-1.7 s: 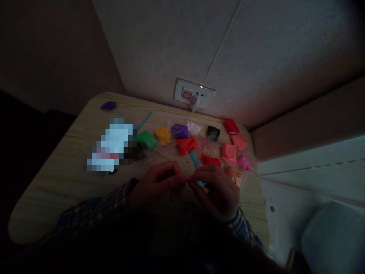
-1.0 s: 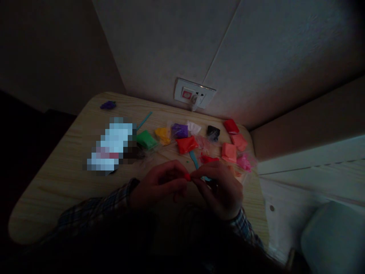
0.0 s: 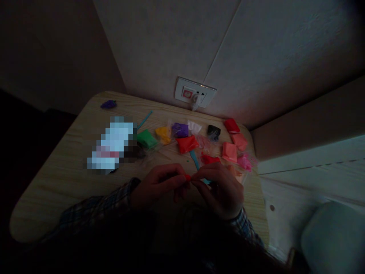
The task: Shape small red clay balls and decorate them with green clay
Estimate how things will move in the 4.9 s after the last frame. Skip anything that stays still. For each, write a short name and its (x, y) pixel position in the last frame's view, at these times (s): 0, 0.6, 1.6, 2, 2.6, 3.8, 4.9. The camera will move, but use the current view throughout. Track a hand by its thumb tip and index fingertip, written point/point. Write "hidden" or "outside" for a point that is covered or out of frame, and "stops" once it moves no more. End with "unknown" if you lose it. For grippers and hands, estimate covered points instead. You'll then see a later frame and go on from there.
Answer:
small red clay ball with stem: (188, 177) (188, 177) (185, 171) stops
small red clay ball with stem: hidden hidden (174, 170) (175, 169) (177, 162) (177, 159) (182, 172)
left hand: (190, 177)/(186, 188) (191, 175)/(185, 191) (174, 172)/(178, 171) (174, 171)/(177, 172) (175, 165)/(179, 164) (177, 161)/(176, 158) (181, 180)/(188, 162)
right hand: (195, 182)/(193, 181) (190, 181)/(189, 176) (186, 172)/(187, 169) (187, 170)/(187, 168) (199, 158)/(195, 157) (189, 160)/(189, 159) (194, 162)/(194, 163)

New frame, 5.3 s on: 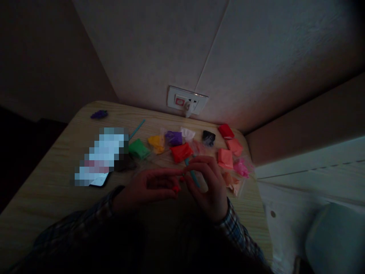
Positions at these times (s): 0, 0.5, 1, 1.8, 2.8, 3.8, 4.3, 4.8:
tiny green clay piece: (184, 174) (190, 175) (198, 176) hidden hidden (185, 184) (183, 188) (184, 183)
left hand: (175, 196)/(184, 176) (176, 194)/(183, 172) (175, 193)/(180, 178) (174, 192)/(178, 179) (174, 190)/(174, 182) (177, 190)/(175, 187) (179, 195)/(174, 190) (179, 189)/(178, 183)
right hand: (188, 174)/(185, 172) (191, 177)/(194, 177) (197, 177)/(199, 173) (200, 178)/(199, 176) (198, 177)/(195, 179) (185, 184)/(187, 186) (184, 188)/(185, 189) (186, 183)/(187, 185)

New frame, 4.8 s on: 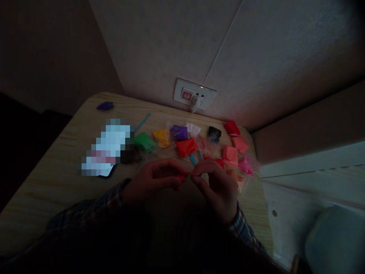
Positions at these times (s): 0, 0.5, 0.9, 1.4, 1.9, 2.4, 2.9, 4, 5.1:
small red clay ball with stem: (182, 179) (173, 169) (172, 167) hidden hidden hidden (171, 168) stops
tiny green clay piece: (190, 176) (189, 168) hidden hidden hidden (182, 176) hidden (174, 180) hidden
teal plastic clay knife: (194, 161) (194, 161) (194, 161) (194, 161) (194, 161) (194, 161) (194, 161) (201, 167) (198, 174)
left hand: (185, 182)/(183, 177) (173, 169)/(175, 169) (171, 168)/(176, 165) (179, 174)/(180, 173) (182, 178)/(179, 171) (180, 179)/(178, 179) unknown
right hand: (192, 176)/(193, 179) (189, 169)/(190, 170) (185, 169)/(184, 168) (186, 164)/(186, 163) (184, 168)/(184, 167) (187, 175)/(184, 174) (199, 173)/(202, 170) (203, 179)/(205, 181) (209, 189)/(207, 194)

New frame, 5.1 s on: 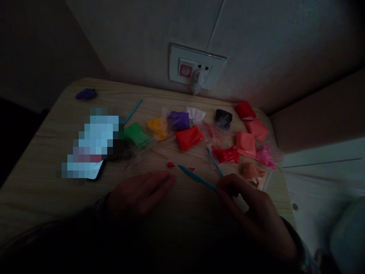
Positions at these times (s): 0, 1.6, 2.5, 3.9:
right hand: (219, 190)/(217, 195) (214, 189)/(208, 190) (216, 182)/(215, 188) (217, 180)/(215, 185)

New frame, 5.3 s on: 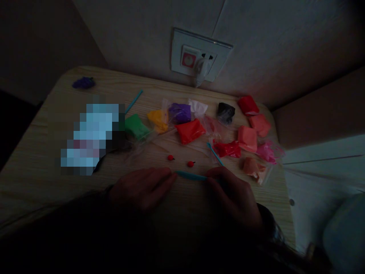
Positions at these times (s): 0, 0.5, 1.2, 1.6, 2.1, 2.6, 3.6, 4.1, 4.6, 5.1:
teal plastic clay knife: (201, 178) (201, 178) (203, 179) (201, 179) (192, 187) (191, 187) (192, 184) (195, 180) (192, 183) (192, 184)
left hand: (162, 185)/(173, 179) (162, 188)/(172, 181) (167, 187)/(172, 179) (166, 187)/(172, 179) (168, 189)/(173, 181) (168, 188)/(175, 179) (166, 188)/(175, 178) (166, 187)/(175, 178) (164, 191)/(177, 181) (163, 193)/(175, 182)
right hand: (210, 179)/(207, 182) (211, 178)/(207, 181) (211, 180)/(209, 183) (210, 185)/(206, 183) (200, 196)/(191, 186) (200, 195)/(191, 187) (201, 195)/(191, 186) (204, 194)/(194, 183) (203, 194)/(193, 186) (204, 197)/(192, 188)

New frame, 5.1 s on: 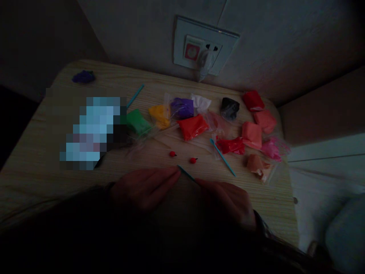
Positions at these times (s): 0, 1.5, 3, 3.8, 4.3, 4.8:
left hand: (164, 189)/(177, 178) (169, 197)/(181, 186) (166, 195)/(180, 183) (165, 192)/(178, 183) (166, 194)/(178, 186) (166, 195)/(179, 187)
right hand: (206, 194)/(194, 184) (208, 192)/(197, 184) (214, 192)/(203, 189) (213, 191)/(203, 189) (208, 193)/(198, 190) (207, 194)/(197, 190)

